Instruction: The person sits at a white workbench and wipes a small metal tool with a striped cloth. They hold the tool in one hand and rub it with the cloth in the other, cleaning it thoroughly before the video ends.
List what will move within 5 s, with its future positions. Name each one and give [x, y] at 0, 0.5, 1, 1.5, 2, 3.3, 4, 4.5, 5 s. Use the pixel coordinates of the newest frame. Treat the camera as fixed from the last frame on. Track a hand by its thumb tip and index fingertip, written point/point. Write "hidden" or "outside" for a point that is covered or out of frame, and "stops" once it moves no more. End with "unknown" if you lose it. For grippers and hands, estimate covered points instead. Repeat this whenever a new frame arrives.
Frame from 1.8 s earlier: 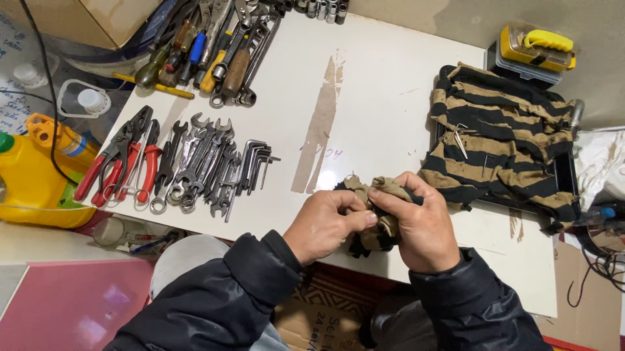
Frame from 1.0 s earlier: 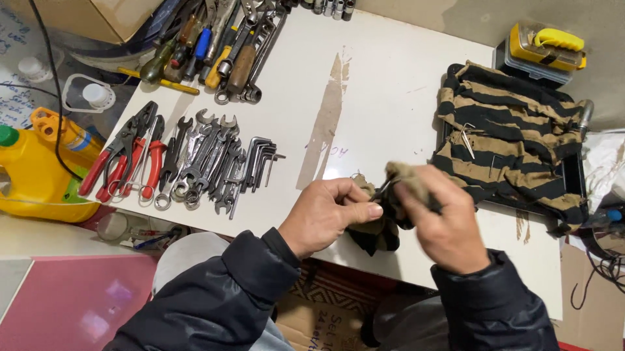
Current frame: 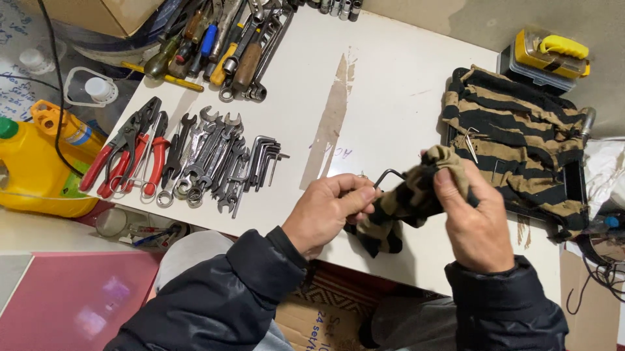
black and tan striped cloth: [408, 200] [404, 208] [393, 203] [406, 206] [426, 205] [426, 197] [426, 200] [434, 199] [424, 196]
dark L-shaped hex key: [381, 179] [379, 176] [389, 171] [399, 166] [409, 160] hidden hidden [427, 186] [418, 187]
left hand: [375, 190]/[380, 193] [370, 189]/[376, 189] [378, 193]/[383, 196] [394, 186]/[399, 191] [401, 172]/[405, 174] [413, 195]/[420, 199] [409, 191]/[420, 190] [412, 189]/[418, 189] [417, 210]/[420, 217]
right hand: [438, 166]/[422, 164] [411, 189]/[415, 164] [383, 190]/[388, 167] [409, 187]/[405, 163] [456, 175]/[462, 150] [442, 179]/[441, 161] [445, 177]/[442, 160] [459, 159]/[455, 146] [432, 173]/[428, 155]

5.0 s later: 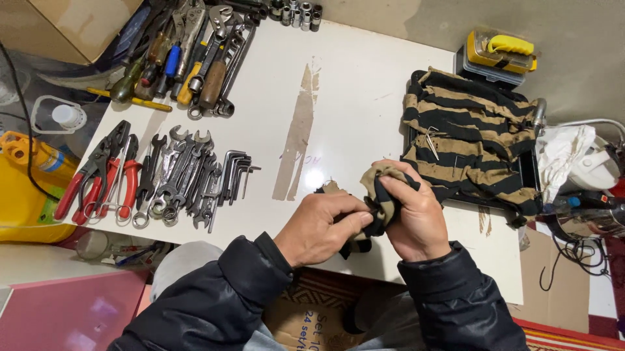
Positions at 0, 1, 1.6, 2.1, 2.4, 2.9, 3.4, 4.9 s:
black and tan striped cloth: [379, 199] [365, 206] [372, 207] [375, 223] [361, 223] [363, 220] [368, 207] [371, 220]
dark L-shaped hex key: [368, 193] [359, 193] [354, 180] [361, 189] [358, 191] [359, 193] [350, 179] [359, 188]
left hand: [368, 215]/[372, 220] [351, 194]/[357, 206] [346, 186]/[354, 198] [355, 192]/[362, 197] [352, 193]/[355, 206] [354, 199]/[358, 213] [345, 186]/[351, 199] [351, 191]/[357, 202]
right hand: [385, 178]/[380, 161] [368, 186]/[362, 177] [384, 176]/[376, 168] [381, 184]/[379, 194] [369, 192]/[366, 190] [370, 188]/[368, 189] [377, 176]/[371, 173] [374, 186]/[369, 205]

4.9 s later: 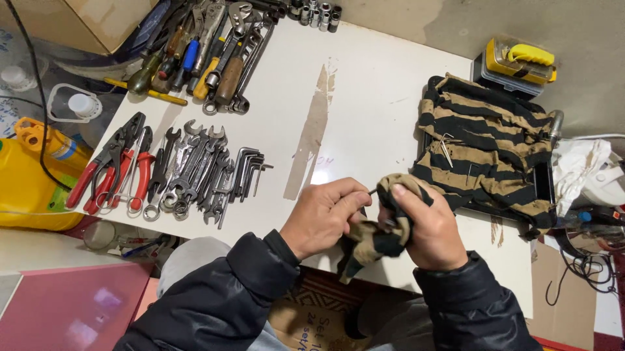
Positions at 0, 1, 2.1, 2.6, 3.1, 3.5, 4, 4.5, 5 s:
black and tan striped cloth: [384, 224] [379, 211] [377, 210] [379, 213] [387, 208] [379, 214] [381, 215] [376, 218] [376, 218]
dark L-shaped hex key: [373, 191] [379, 181] [383, 180] [384, 181] [389, 183] [388, 183] stops
left hand: [364, 193]/[370, 205] [371, 197]/[376, 199] [371, 199]/[376, 196] [373, 205]/[374, 201] [380, 209]/[386, 210] [375, 208]/[369, 199] [379, 208]/[374, 201] [377, 206]/[373, 202] [374, 203]/[374, 204]
right hand: [389, 190]/[383, 209] [387, 182]/[376, 180] [391, 182]/[376, 168] [391, 183]/[384, 181] [396, 186]/[384, 185] [389, 186]/[382, 186] [390, 183]/[384, 184] [381, 189]/[379, 190] [381, 190]/[380, 190]

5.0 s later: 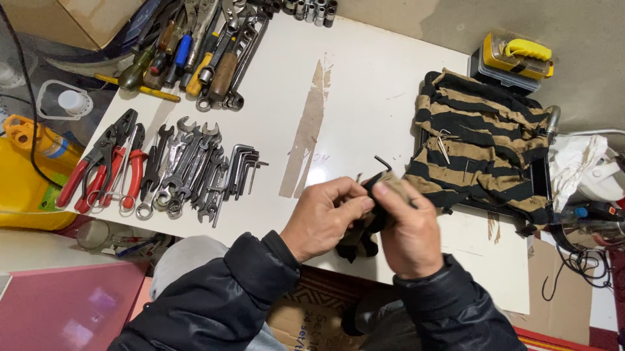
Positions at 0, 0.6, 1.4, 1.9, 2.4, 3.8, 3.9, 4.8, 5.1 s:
right hand: [377, 187]/[376, 187] [392, 179]/[391, 182] [391, 179]/[389, 179] [381, 184]/[378, 183] [385, 184]/[384, 185] [369, 191]/[370, 189] [374, 185]/[375, 186] [391, 180]/[388, 180] [377, 185]/[377, 183]

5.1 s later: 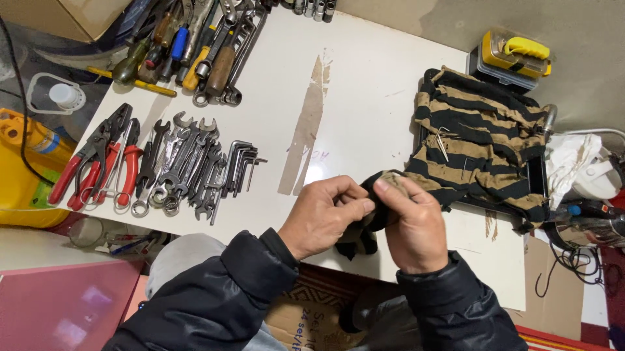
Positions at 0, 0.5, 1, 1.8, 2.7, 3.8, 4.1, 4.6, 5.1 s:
black and tan striped cloth: [375, 211] [383, 198] [376, 211] [381, 213] [379, 209] [381, 207] [377, 209] [381, 200] [382, 199]
dark L-shaped hex key: [379, 177] [365, 173] [373, 189] [375, 181] [370, 174] [380, 175] [382, 173] [396, 162] [406, 156]
left hand: [371, 203]/[370, 200] [357, 192]/[352, 186] [366, 204]/[363, 197] [364, 197]/[364, 192] [361, 190]/[360, 187] [371, 200]/[378, 206] [367, 197]/[373, 201] [392, 211]/[375, 186] [371, 197]/[370, 204]
right hand: [378, 182]/[378, 180] [435, 164]/[417, 158] [395, 182]/[389, 170] [403, 184]/[404, 186] [408, 171]/[397, 166] [394, 178]/[391, 181] [382, 183]/[381, 183] [391, 175]/[390, 177] [399, 174]/[396, 174]

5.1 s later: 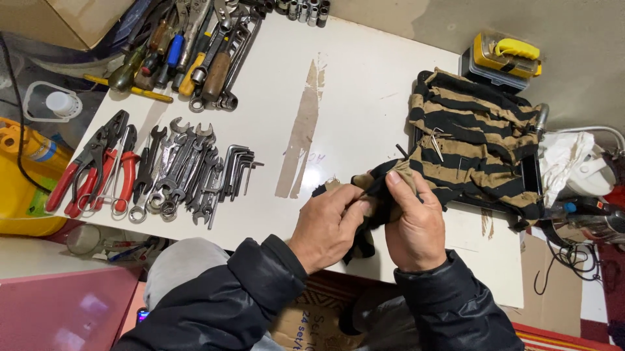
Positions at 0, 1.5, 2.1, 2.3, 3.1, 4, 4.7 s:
black and tan striped cloth: [377, 200] [368, 217] [373, 203] [356, 215] [382, 200] [372, 203] [361, 215]
dark L-shaped hex key: [399, 157] [348, 170] [364, 172] [369, 176] [373, 183] [366, 176] [377, 187]
left hand: [366, 199]/[366, 205] [326, 168]/[330, 170] [345, 182]/[346, 186] [348, 190]/[348, 194] [364, 196]/[361, 201] [358, 189]/[356, 197] [358, 202]/[359, 208]
right hand: [394, 175]/[391, 175] [399, 181]/[393, 192] [403, 172]/[387, 157] [361, 184]/[346, 175] [426, 163]/[394, 156] [409, 174]/[371, 166] [364, 188]/[357, 198]

